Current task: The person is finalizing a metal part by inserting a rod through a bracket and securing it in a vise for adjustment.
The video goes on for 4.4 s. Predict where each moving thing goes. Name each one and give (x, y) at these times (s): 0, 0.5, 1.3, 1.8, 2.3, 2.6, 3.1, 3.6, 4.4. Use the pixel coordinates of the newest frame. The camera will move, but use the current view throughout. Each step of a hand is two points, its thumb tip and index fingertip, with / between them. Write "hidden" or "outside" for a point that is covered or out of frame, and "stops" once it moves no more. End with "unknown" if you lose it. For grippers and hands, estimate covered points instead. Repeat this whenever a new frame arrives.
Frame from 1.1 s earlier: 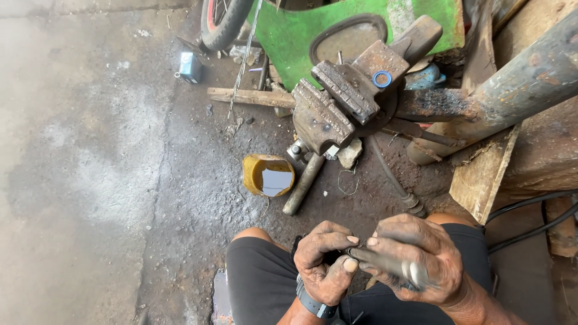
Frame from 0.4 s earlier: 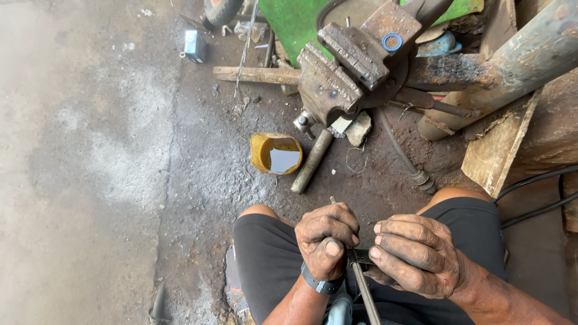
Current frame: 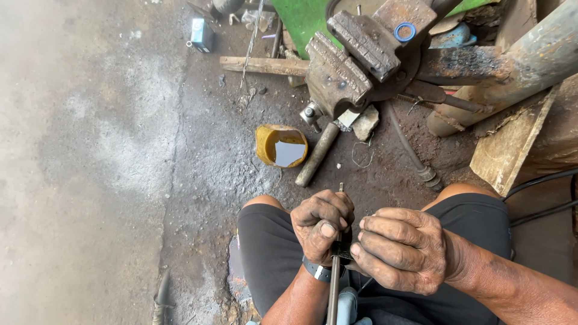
long steel rod: (336, 264) (338, 247) (393, 160) (395, 170) (395, 172) (396, 173) (369, 171) (351, 183) (413, 106)
small black metal bracket: (344, 252) (344, 232) (382, 174) (387, 179) (387, 182) (385, 181) (380, 185) (367, 192) (396, 76)
left hand: (333, 225)/(341, 229) (330, 212)/(341, 212) (373, 171)/(368, 184) (368, 184)/(375, 167) (366, 186)/(373, 171) (369, 186)/(374, 175) (362, 191)/(366, 187) (355, 200)/(366, 188) (445, 145)/(451, 122)
right hand: (356, 262)/(356, 254) (354, 242)/(355, 225) (385, 185)/(380, 183) (392, 185)/(384, 199) (388, 189)/(381, 196) (391, 190)/(382, 191) (389, 200)/(384, 188) (377, 209)/(379, 192) (415, 48)/(432, 65)

